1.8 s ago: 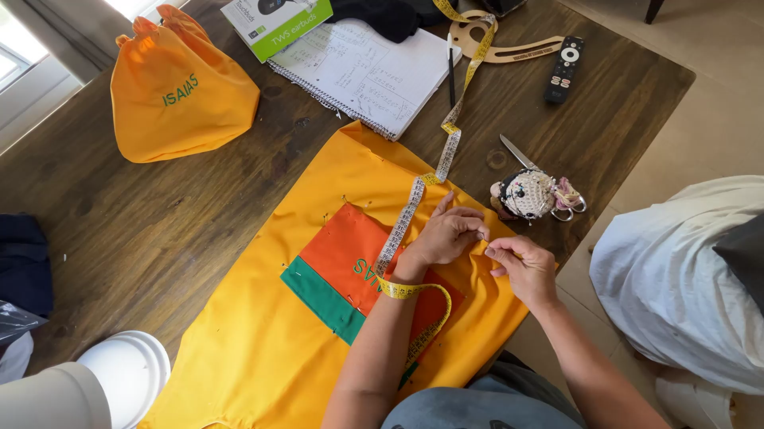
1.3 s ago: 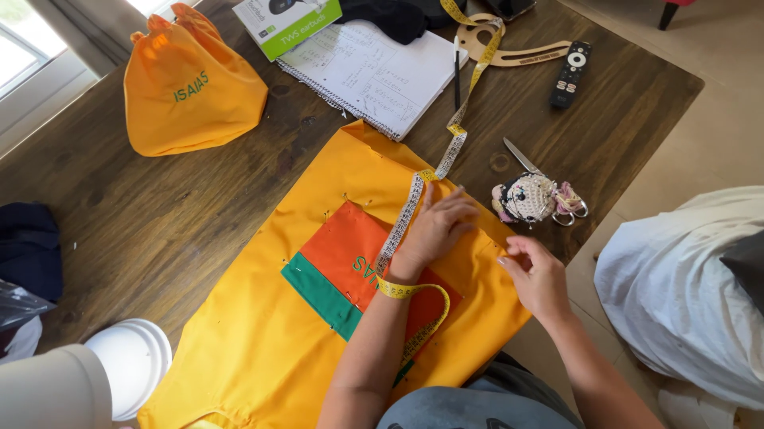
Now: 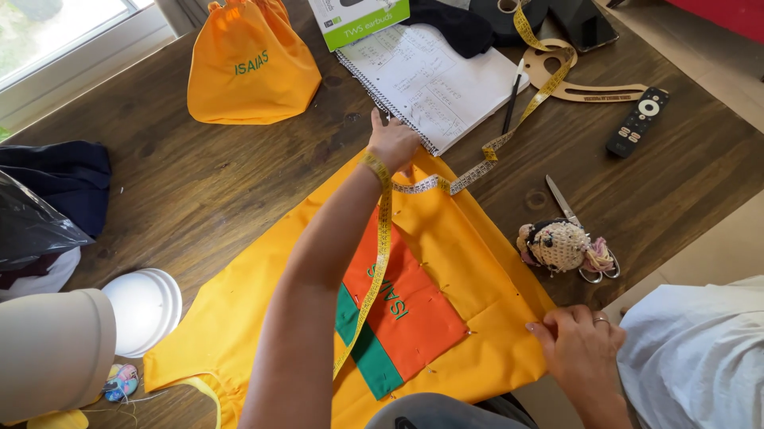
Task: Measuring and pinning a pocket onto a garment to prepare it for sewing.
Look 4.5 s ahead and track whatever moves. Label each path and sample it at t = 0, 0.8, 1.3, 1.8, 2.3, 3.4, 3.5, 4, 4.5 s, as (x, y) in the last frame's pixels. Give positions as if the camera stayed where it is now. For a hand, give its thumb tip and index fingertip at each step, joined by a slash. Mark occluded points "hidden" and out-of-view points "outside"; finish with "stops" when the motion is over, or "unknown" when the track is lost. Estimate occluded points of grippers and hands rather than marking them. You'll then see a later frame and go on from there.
yellow smock with orange and green pocket: (352, 298) (353, 291) (352, 291) (350, 293) (334, 301) (347, 319) stops
yellow and white measuring tape: (420, 186) (421, 189) (419, 192) (421, 191) (415, 215) (397, 199) stops
crocheted doll-head pincushion: (559, 245) (559, 245) (559, 245) (559, 245) (559, 245) (530, 176) (521, 170) (539, 168) (539, 168)
left hand: (417, 185)/(405, 160) (434, 180)/(402, 167) (426, 186)/(433, 178) (433, 179)/(421, 168) (406, 345)/(398, 332) (549, 335)/(505, 288) (539, 312)/(500, 284) (528, 280)/(496, 268) (510, 267)/(490, 251)
right hand: (531, 329)/(545, 325) (500, 275)/(507, 280) (467, 247)/(479, 225) (467, 227)/(475, 229) (452, 215)/(432, 189) (528, 202)/(527, 155) (505, 188)/(508, 171) (430, 212)/(414, 184) (468, 238)/(476, 223)

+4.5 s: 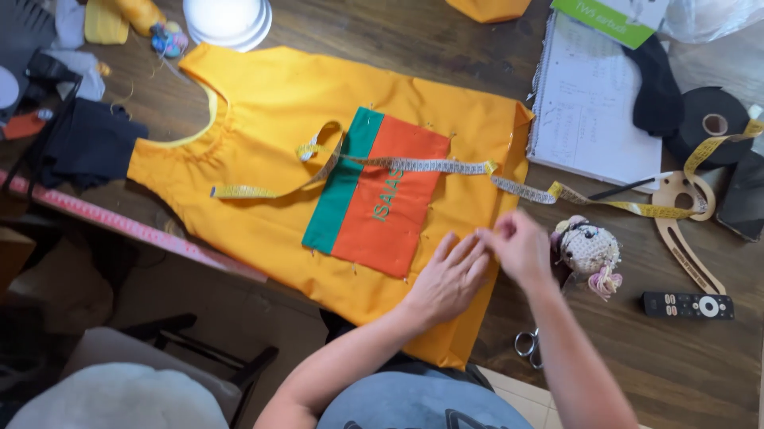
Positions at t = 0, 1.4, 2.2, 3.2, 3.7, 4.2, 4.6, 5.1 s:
yellow smock with orange and green pocket: (344, 191) (344, 191) (347, 184) (364, 180) (346, 188) (340, 170) (354, 172) (361, 172)
left hand: (485, 279)/(486, 254) (484, 278)/(478, 247) (460, 332)/(454, 255) (156, 145)/(150, 141) (152, 151)/(121, 156) (447, 289)/(474, 291) (461, 288)/(461, 286) (468, 285)/(465, 281)
right hand: (479, 236)/(496, 234) (506, 135)/(518, 138) (465, 267)/(482, 268) (483, 282)/(497, 287) (449, 314)/(461, 321) (409, 349)/(439, 354) (414, 357)/(438, 351) (423, 356)/(435, 358)

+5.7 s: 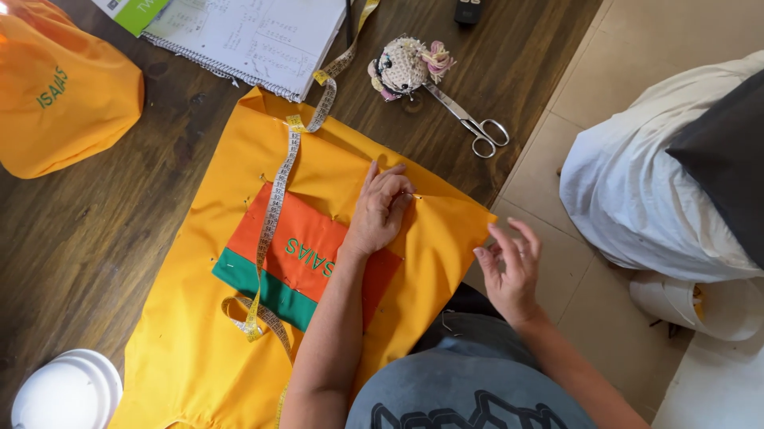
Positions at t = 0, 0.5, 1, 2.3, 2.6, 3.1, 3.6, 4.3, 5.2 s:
left hand: (412, 193)/(411, 194) (413, 194)/(410, 196) (423, 205)/(418, 193) (423, 204)/(421, 192) (423, 204)/(419, 194) (417, 199)/(415, 196) (415, 197)/(413, 197) (411, 187)/(395, 178) (423, 191)/(415, 192)
right hand: (482, 246)/(490, 225) (470, 230)/(474, 222) (472, 236)/(485, 220) (465, 250)/(483, 247) (445, 206)/(461, 183) (439, 206)/(435, 194) (440, 229)/(434, 221) (442, 212)/(448, 212) (436, 209)/(433, 205)

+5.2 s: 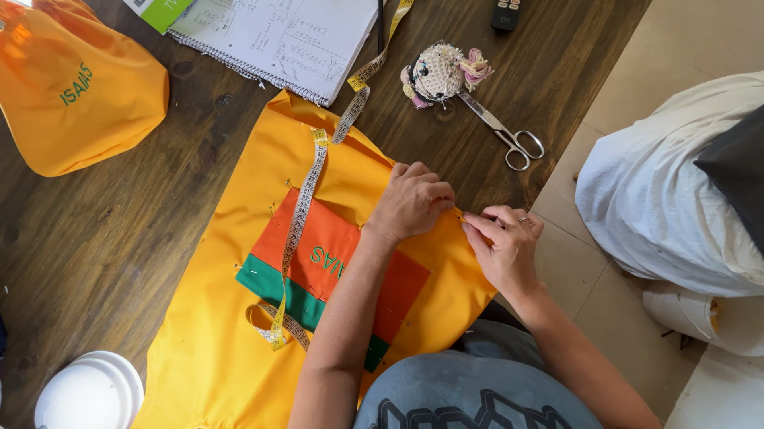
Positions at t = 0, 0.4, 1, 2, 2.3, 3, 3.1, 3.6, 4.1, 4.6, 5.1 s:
left hand: (454, 204)/(445, 204) (454, 205)/(443, 203) (393, 182)/(384, 156) (403, 189)/(382, 192) (427, 192)/(417, 188) (440, 209)/(434, 199) (442, 210)/(438, 200) (450, 210)/(437, 205) (448, 208)/(438, 198) (448, 204)/(437, 201) (446, 198)/(444, 196)

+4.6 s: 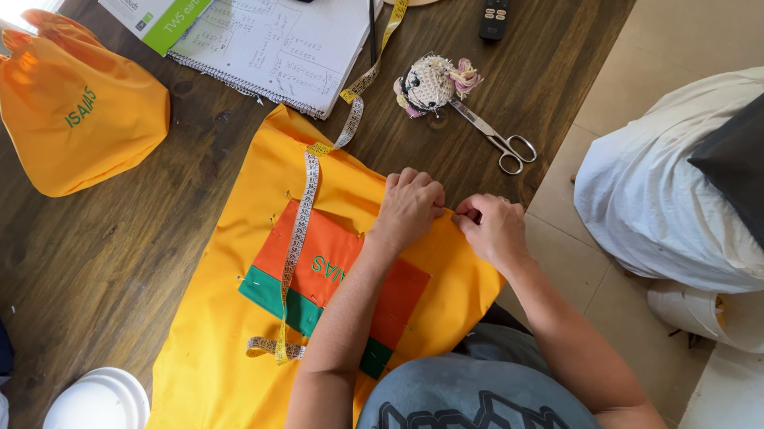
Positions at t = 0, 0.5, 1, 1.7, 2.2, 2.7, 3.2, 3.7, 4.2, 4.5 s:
small sewing pin: hidden hidden hidden hidden hidden (446, 74) (453, 143) (459, 210) (462, 211) (453, 216)
right hand: (456, 220)/(458, 214) (455, 223)/(457, 220) (455, 236)/(456, 229) (454, 216)/(455, 213) (459, 215)/(460, 213) (445, 73)/(444, 65) (469, 157)/(462, 161) (466, 207)/(466, 208) (466, 209)/(470, 210) (456, 216)/(457, 220)

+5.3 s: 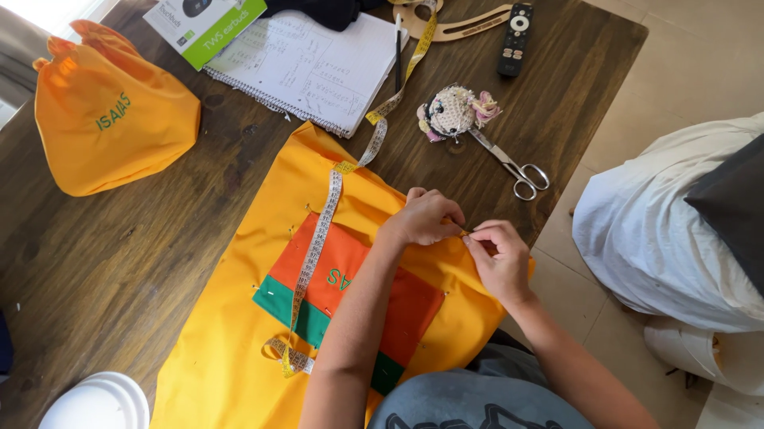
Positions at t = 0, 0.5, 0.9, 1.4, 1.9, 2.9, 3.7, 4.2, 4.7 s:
yellow smock with orange and green pocket: (313, 304) (314, 306) (312, 307) (313, 308) (314, 307) (314, 313) (323, 328) (333, 328) (334, 289)
left hand: (458, 233)/(460, 229) (456, 225)/(454, 231) (459, 225)/(452, 232) (457, 223)/(452, 225) (437, 220)/(426, 213) (453, 215)/(445, 215) (452, 252)/(426, 212) outside outside
right hand: (466, 238)/(471, 239) (467, 238)/(472, 238) (468, 240)/(473, 241) (475, 233)/(479, 222) (476, 242)/(484, 241) (496, 245)/(501, 238) (460, 224)/(464, 216) (457, 209)/(459, 199) (453, 160)/(453, 154)

